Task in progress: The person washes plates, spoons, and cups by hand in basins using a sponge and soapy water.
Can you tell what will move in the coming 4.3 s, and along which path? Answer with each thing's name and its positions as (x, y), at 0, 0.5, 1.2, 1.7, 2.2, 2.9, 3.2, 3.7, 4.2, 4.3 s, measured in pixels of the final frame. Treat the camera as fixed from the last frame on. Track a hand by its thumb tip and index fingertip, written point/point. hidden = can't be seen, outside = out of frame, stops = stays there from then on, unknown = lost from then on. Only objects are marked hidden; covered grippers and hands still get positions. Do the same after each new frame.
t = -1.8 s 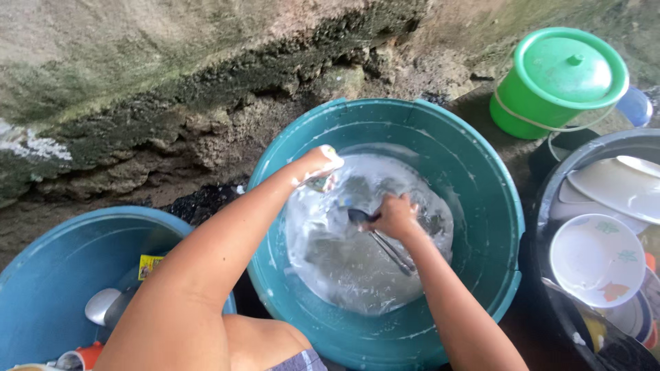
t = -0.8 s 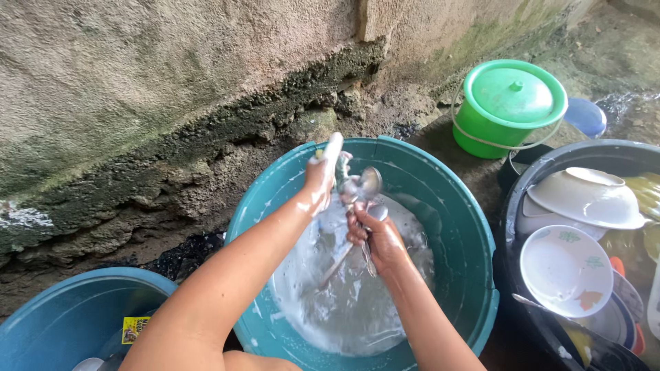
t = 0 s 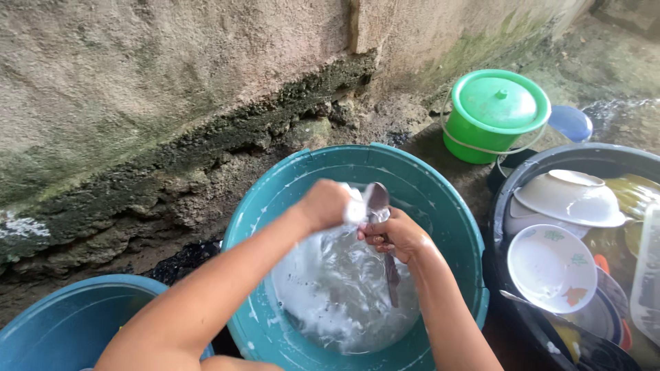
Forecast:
yellow-green sponge: (351, 204) (324, 169) (344, 167) (341, 185) (350, 167) (347, 163) (367, 161) (337, 168) (348, 160) (332, 147)
bunch of metal spoons: (383, 229) (363, 220) (376, 217) (421, 194) (362, 222) (372, 209) (378, 212) (358, 222) stops
left hand: (352, 210)/(348, 207) (300, 140)/(318, 166) (348, 170)/(341, 170) (338, 156)/(342, 173) (340, 122)/(354, 153) (335, 134)/(352, 139) (338, 130)/(372, 130) (337, 139)/(340, 161) (363, 163)/(363, 157) (352, 140)/(352, 141)
right hand: (364, 227)/(361, 221) (352, 211)/(353, 204) (370, 206)/(367, 208) (433, 179)/(422, 178) (347, 210)/(347, 211) (365, 200)/(362, 197) (377, 198)/(377, 191) (356, 218)/(352, 219) (361, 215)/(350, 213) (359, 212)/(355, 210)

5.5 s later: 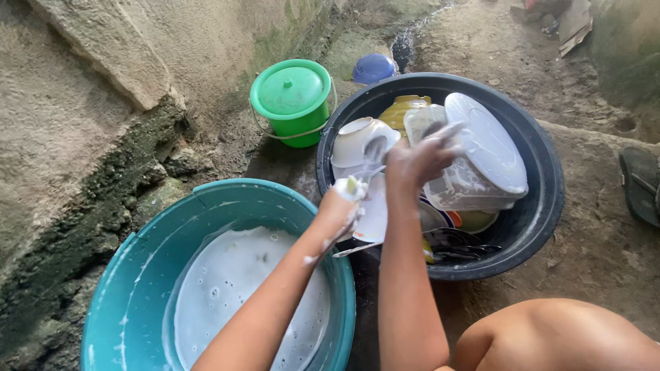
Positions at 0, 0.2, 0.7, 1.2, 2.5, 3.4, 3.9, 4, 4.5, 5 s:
yellow-green sponge: (352, 189) (380, 213) (285, 173) (186, 180) (166, 178) (275, 182) (116, 352) outside outside outside
bunch of metal spoons: (412, 149) (469, 100) (305, 172) (212, 205) (218, 194) (380, 201) hidden hidden hidden hidden
left hand: (365, 189)/(367, 195) (386, 221)/(379, 216) (285, 146)/(306, 150) (140, 153)/(182, 173) (139, 135)/(165, 138) (283, 179)/(276, 185) (146, 356)/(139, 354) outside outside outside
right hand: (410, 141)/(469, 125) (450, 117)/(484, 105) (307, 166)/(307, 170) (235, 215)/(231, 225) (233, 202)/(231, 213) (399, 176)/(385, 168) (217, 273)/(204, 287) (187, 324)/(176, 344) outside outside

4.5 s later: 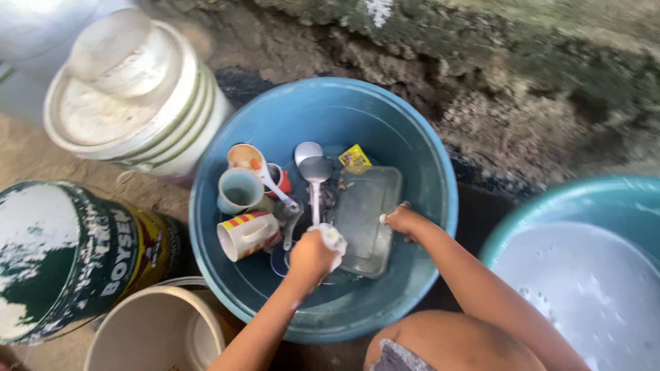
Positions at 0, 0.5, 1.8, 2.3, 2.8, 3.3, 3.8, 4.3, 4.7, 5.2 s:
yellow-green sponge: (331, 241) (222, 231) (220, 233) (368, 206) (532, 268) (590, 222) (423, 197) (396, 215) stops
clear rectangular plastic lid: (366, 220) (364, 206) (413, 183) outside outside hidden hidden hidden hidden hidden
light blue mug: (240, 191) (240, 191) (240, 185) (426, 126) (591, 263) (582, 254) (569, 243) stops
red and yellow striped mug: (247, 235) (262, 231) (255, 222) (438, 195) (556, 297) (524, 283) stops
green plastic tumbler: (263, 205) (263, 205) (263, 205) (263, 205) (263, 205) (263, 205) (263, 205) (263, 205) (261, 188) (271, 192)
left hand: (337, 244)/(335, 244) (242, 229)/(220, 211) (235, 206)/(238, 205) (390, 175)/(396, 166) (570, 274)/(565, 265) (600, 231)/(599, 222) (378, 189)/(372, 162) (278, 210)/(265, 201) (280, 205)/(271, 196) (285, 207)/(275, 199)
right hand: (381, 217)/(399, 207) (376, 212)/(381, 199) (449, 193)/(451, 176) outside (595, 306)/(625, 296) (588, 288)/(593, 274) (426, 187)/(415, 167) (389, 209)/(384, 199) stops

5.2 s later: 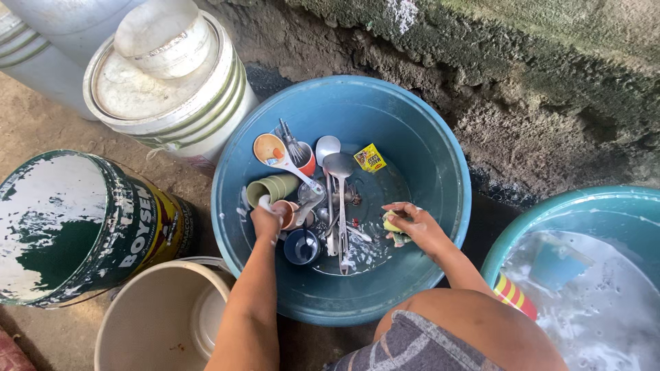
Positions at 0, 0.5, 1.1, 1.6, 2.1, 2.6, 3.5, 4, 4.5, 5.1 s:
yellow-green sponge: (395, 225) (396, 224) (509, 220) outside (466, 208) (297, 202) (309, 186) (305, 180) (315, 162) (341, 226)
green plastic tumbler: (272, 189) (274, 175) (446, 170) (560, 319) (593, 342) stops
pink plastic tumbler: (283, 213) (277, 202) (403, 213) (525, 329) (544, 349) outside stops
stained white rice paddle: (278, 158) (278, 158) (278, 158) (278, 158) (278, 158) (278, 158) (274, 169) (277, 164) (312, 126) (417, 195)
left hand: (281, 206)/(272, 197) (257, 193)/(258, 185) (406, 200)/(414, 191) (548, 305)/(535, 293) (476, 200)/(486, 188) (304, 212)/(306, 190) (332, 186)/(308, 177) (320, 177)/(303, 180) (323, 158)/(323, 160) (389, 236)/(382, 235)
right hand: (391, 218)/(385, 210) (392, 215)/(385, 208) (548, 214)/(519, 199) outside (485, 213)/(490, 189) (390, 235)/(387, 227) (387, 230)/(383, 224) (388, 230)/(385, 225) (390, 227)/(387, 222) (426, 213)/(415, 189)

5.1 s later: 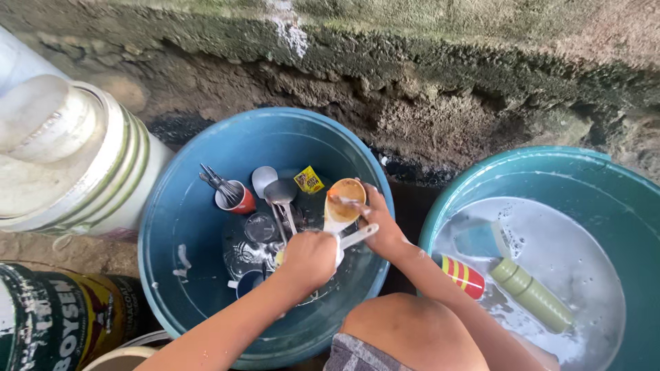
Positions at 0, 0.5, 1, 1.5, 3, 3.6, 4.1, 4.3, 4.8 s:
yellow-green sponge: (285, 258) (295, 295) (493, 279) (495, 205) (329, 241) (334, 228) (524, 234) (606, 250) (576, 283)
stained white rice paddle: (341, 209) (354, 225) (549, 235) hidden hidden hidden hidden hidden hidden
white mug with dark blue inside: (251, 284) (251, 284) (251, 284) (251, 284) (261, 268) (266, 252) (347, 220) (483, 221) (524, 236)
clear drinking glass: (261, 228) (261, 228) (261, 228) (261, 228) (258, 237) (249, 222) (347, 165) (518, 166) (531, 203)
left hand: (333, 253)/(326, 254) (333, 263)/(324, 263) (546, 275)/(524, 269) (486, 166)/(503, 171) (250, 244)/(248, 246) (248, 237)/(260, 228) (327, 181)/(347, 178) (458, 191)/(470, 180) (540, 217)/(530, 214)
right hand: (362, 220)/(346, 201) (386, 220)/(363, 192) (560, 246)/(533, 237) (559, 203)/(563, 194) (323, 249)/(333, 229) (334, 232)/(334, 222) (529, 235)/(516, 223) (604, 244)/(600, 239) (576, 280)/(587, 279)

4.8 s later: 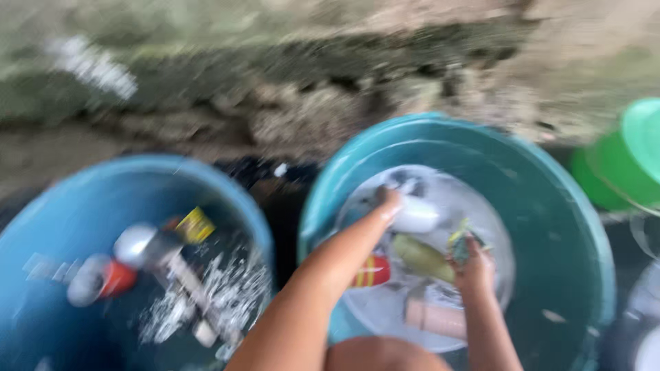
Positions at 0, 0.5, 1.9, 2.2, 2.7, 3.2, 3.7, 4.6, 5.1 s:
yellow-green sponge: (464, 243) (348, 212) (353, 236) (360, 238) (479, 230) (515, 263) (441, 219) (194, 261) hidden
white mug with dark blue inside: (415, 214) (425, 227) stops
red cup holding a whisk: (102, 280) (102, 280) (150, 269) (173, 245) (350, 217) (469, 281) (465, 257) stops
metal spatula: (188, 280) (188, 280) (188, 280) (188, 280) (188, 280) (188, 280) (188, 280) (188, 280) (175, 274)
metal ladle: (137, 245) (137, 245) (137, 245) (137, 245) (137, 245) (137, 245) (137, 245) (137, 245) (169, 233)
left hand: (421, 194)/(415, 194) (293, 227)/(293, 215) (140, 281)/(148, 262) (164, 250)/(181, 229) (326, 217)/(338, 197) (451, 258)/(461, 266) (425, 236)/(438, 230) (220, 259)/(185, 258) (205, 267)/(203, 266)
right hand: (463, 241)/(472, 237) (354, 227)/(353, 206) (358, 245)/(356, 234) (364, 247)/(361, 233) (474, 239)/(479, 221) (516, 268)/(515, 259) (444, 236)/(447, 216) (243, 264)/(235, 262) (243, 265)/(235, 264)

